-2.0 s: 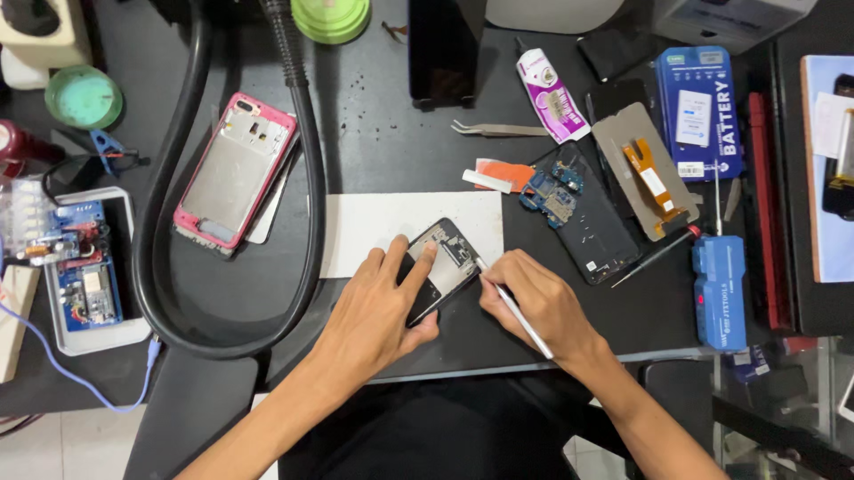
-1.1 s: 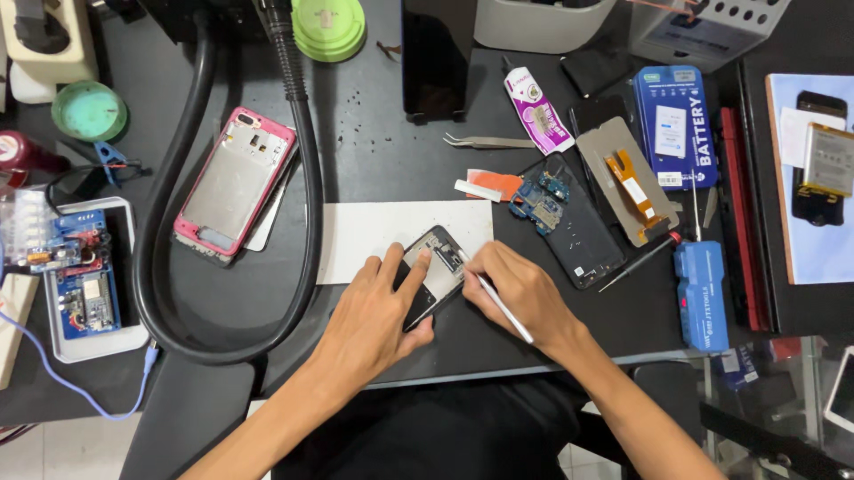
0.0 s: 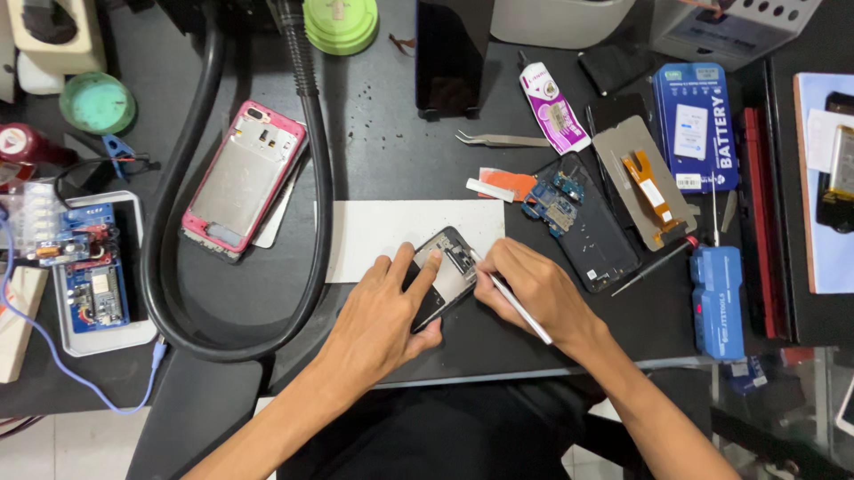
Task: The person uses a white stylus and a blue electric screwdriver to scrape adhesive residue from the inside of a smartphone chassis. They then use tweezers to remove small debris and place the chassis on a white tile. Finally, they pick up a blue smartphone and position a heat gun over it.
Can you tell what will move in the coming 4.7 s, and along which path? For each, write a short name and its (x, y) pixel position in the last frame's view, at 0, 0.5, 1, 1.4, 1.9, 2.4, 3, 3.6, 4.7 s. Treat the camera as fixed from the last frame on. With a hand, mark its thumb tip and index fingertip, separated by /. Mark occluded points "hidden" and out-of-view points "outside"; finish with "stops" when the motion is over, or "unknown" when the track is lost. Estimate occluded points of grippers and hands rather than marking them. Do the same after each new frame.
black smartphone chassis: (428, 281) (430, 283) (415, 276) (430, 276) (427, 274) (426, 255) (426, 241) stops
white stylus scraper: (511, 299) (510, 299) (528, 302) (535, 312) (546, 307) (549, 318) (543, 316) (534, 316) (526, 305)
left hand: (432, 332)/(433, 253) (435, 332)/(434, 255) (416, 328)/(445, 254) (433, 300)/(474, 258) (417, 300)/(474, 270) (417, 284)/(471, 258) (426, 279)/(458, 249) (416, 283)/(453, 258) (416, 282)/(455, 257)
right hand: (480, 278)/(492, 271) (479, 280)/(489, 273) (495, 284)/(508, 275) (509, 291)/(526, 287) (520, 298)/(530, 288) (520, 303)/(535, 299) (515, 302)/(526, 294) (508, 301)/(519, 293) (496, 286)/(507, 282)

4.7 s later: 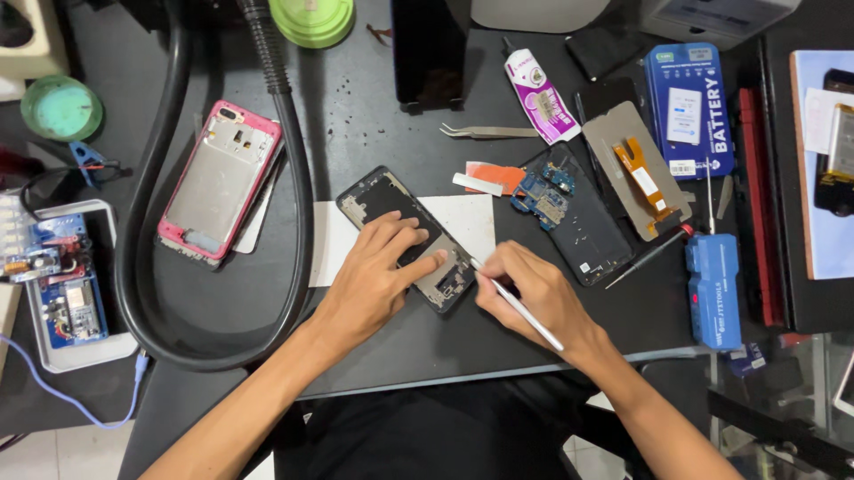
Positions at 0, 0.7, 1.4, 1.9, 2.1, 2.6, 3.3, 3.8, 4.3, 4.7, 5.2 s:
black smartphone chassis: (406, 240) (407, 242) (409, 240) (410, 240) (409, 240) (406, 243) (407, 243) (410, 250) (431, 284) (437, 289) (438, 291)
white stylus scraper: (512, 300) (500, 288) (525, 320) (525, 325) (524, 325) (489, 285) (488, 284) (483, 274) (509, 309) (497, 292) (492, 290)
left hand: (400, 279)/(439, 253) (401, 281)/(440, 253) (392, 280)/(438, 256) (393, 278)/(437, 256) (395, 275)/(437, 255) (394, 282)/(437, 256) (396, 297)/(438, 262) (395, 297)/(439, 265) (432, 321)/(461, 298) (432, 327)/(465, 304) (430, 330)/(466, 304)
right hand: (482, 282)/(492, 277) (469, 273)/(478, 264) (496, 303)/(506, 291) (495, 306)/(503, 297) (493, 306)/(501, 297) (466, 274)/(470, 263) (466, 275)/(472, 266) (458, 263)/(462, 252) (479, 296)/(484, 283) (468, 278)/(473, 269) (468, 276)/(471, 263)

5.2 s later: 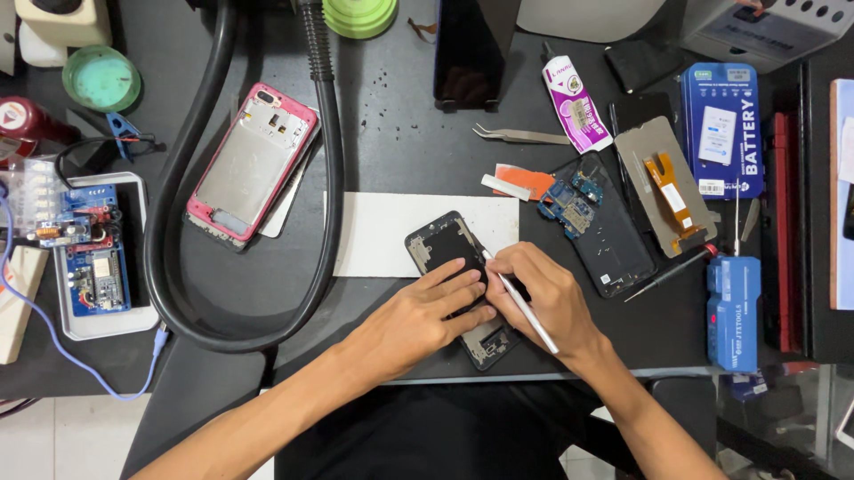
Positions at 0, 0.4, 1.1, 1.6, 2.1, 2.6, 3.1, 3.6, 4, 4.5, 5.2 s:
black smartphone chassis: (462, 291) (460, 290) (465, 291) (459, 290) (461, 290) (474, 293) (486, 282) (573, 275) (586, 298) (466, 305) (442, 261)
white stylus scraper: (515, 295) (513, 293) (513, 282) (504, 269) (512, 258) (549, 284) (554, 275) stops
blue electric screwdriver: (734, 312) (734, 312) (734, 312) (734, 312) (734, 312) (734, 312) (734, 312) (734, 312) (722, 293) (749, 303) (605, 311)
left hand: (451, 329)/(489, 307) (452, 326)/(490, 306) (450, 325)/(491, 305) (449, 327)/(489, 306) (435, 322)/(482, 317) (457, 331)/(499, 313) (485, 321)/(527, 310) (572, 254)/(591, 233) (586, 282)/(610, 254) (440, 232)/(520, 267) (434, 207)/(483, 247)
right hand: (492, 279)/(498, 266) (491, 278)/(498, 267) (489, 267)/(498, 258) (479, 257)/(486, 245) (487, 256)/(480, 237) (540, 279)/(535, 260) (525, 314)/(516, 284) (588, 324)/(577, 298) (723, 294)/(791, 270) (727, 287)/(776, 264) (571, 317)/(592, 273)

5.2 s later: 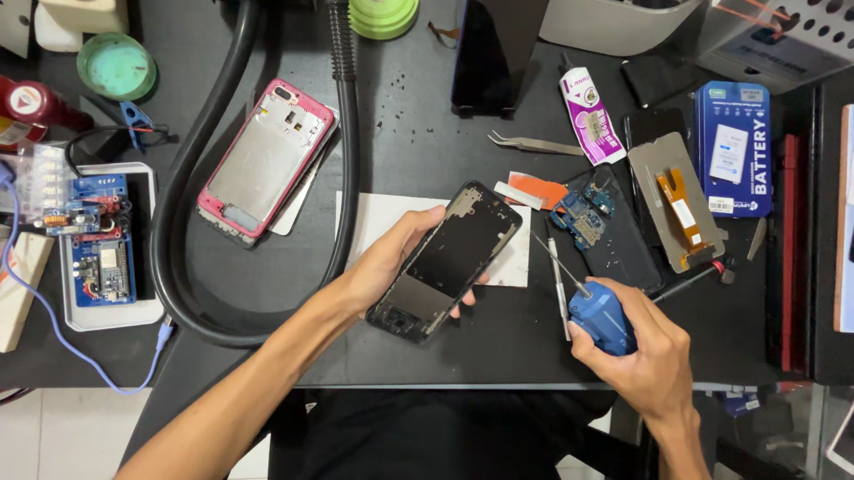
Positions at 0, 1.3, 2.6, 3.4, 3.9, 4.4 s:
black smartphone chassis: (444, 263) (443, 292) (451, 292) (448, 271) (448, 269) (447, 258)
blue electric screwdriver: (604, 317) (692, 281) (653, 305) (622, 296) (613, 303) (624, 312)
left hand: (438, 207)/(486, 249) (464, 239)/(488, 289) (458, 235)/(494, 283) (436, 216)/(487, 248) (432, 211)/(484, 242) (418, 202)/(483, 226)
right hand: (573, 324)/(595, 280) (664, 316)/(651, 243) (621, 339)/(620, 266) (590, 327)/(595, 263) (586, 338)/(585, 271) (590, 353)/(590, 277)

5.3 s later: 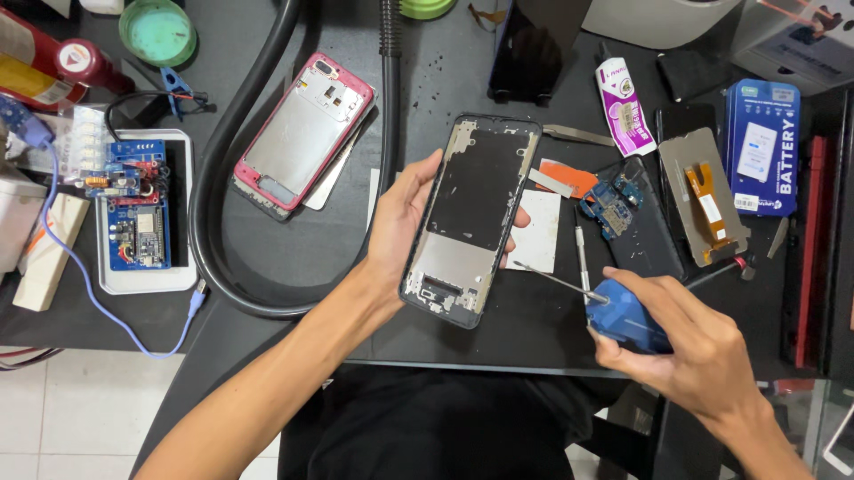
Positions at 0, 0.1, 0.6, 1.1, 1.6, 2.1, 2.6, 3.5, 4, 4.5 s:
black smartphone chassis: (471, 220) (472, 222) (476, 226) (475, 207) (475, 212) (474, 214) (476, 213) (475, 211) (476, 212) (471, 203)
blue electric screwdriver: (631, 319) (631, 320) (624, 328) (649, 326) (644, 321) (641, 331) (643, 331) (648, 332) (650, 335) (655, 341)
left hand: (438, 151)/(512, 167) (437, 153)/(514, 169) (442, 158)/(519, 171) (436, 142)/(514, 166) (448, 150)/(511, 187) (447, 148)/(511, 184) (449, 148)/(512, 185) (451, 151)/(508, 187) (455, 153)/(506, 191) (438, 139)/(504, 177)
right hand: (596, 329)/(612, 273) (595, 330)/(613, 273) (589, 344)/(600, 285) (611, 351)/(629, 279) (611, 354)/(622, 277) (613, 369)/(620, 290) (617, 369)/(623, 289) (619, 369)/(630, 293) (624, 371)/(630, 291) (628, 377)/(639, 295)

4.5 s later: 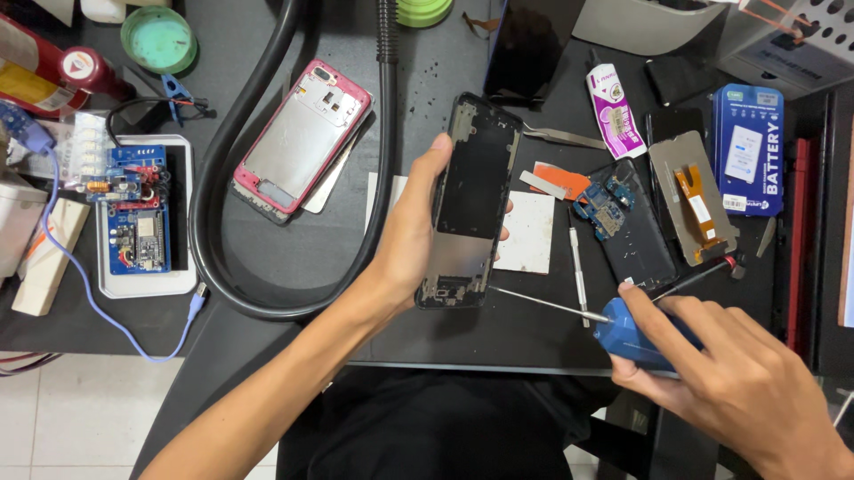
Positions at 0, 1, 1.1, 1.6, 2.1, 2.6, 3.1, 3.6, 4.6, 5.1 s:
black smartphone chassis: (470, 203) (476, 210) (473, 214) (476, 218) (479, 219) (461, 180) (469, 188) (469, 187) (482, 197) (452, 186)
blue electric screwdriver: (650, 337) (633, 347) (621, 347) (609, 350) (611, 347) (623, 338) (612, 343) (597, 352) (572, 353) (548, 359)
left hand: (439, 141)/(502, 178) (437, 133)/(497, 89) (434, 136)/(492, 96) (437, 139)/(500, 99) (439, 142)/(497, 101) (408, 123)/(478, 116) (426, 128)/(468, 67) (415, 133)/(456, 69) (431, 139)/(477, 80) (393, 142)/(424, 66)
right hand: (625, 373)/(633, 292) (593, 363)/(615, 303) (583, 363)/(603, 302) (576, 363)/(586, 308) (574, 363)/(588, 306) (590, 354)/(605, 298) (580, 362)/(594, 296) (569, 370)/(576, 308) (547, 375)/(552, 306) (522, 378)/(528, 315)

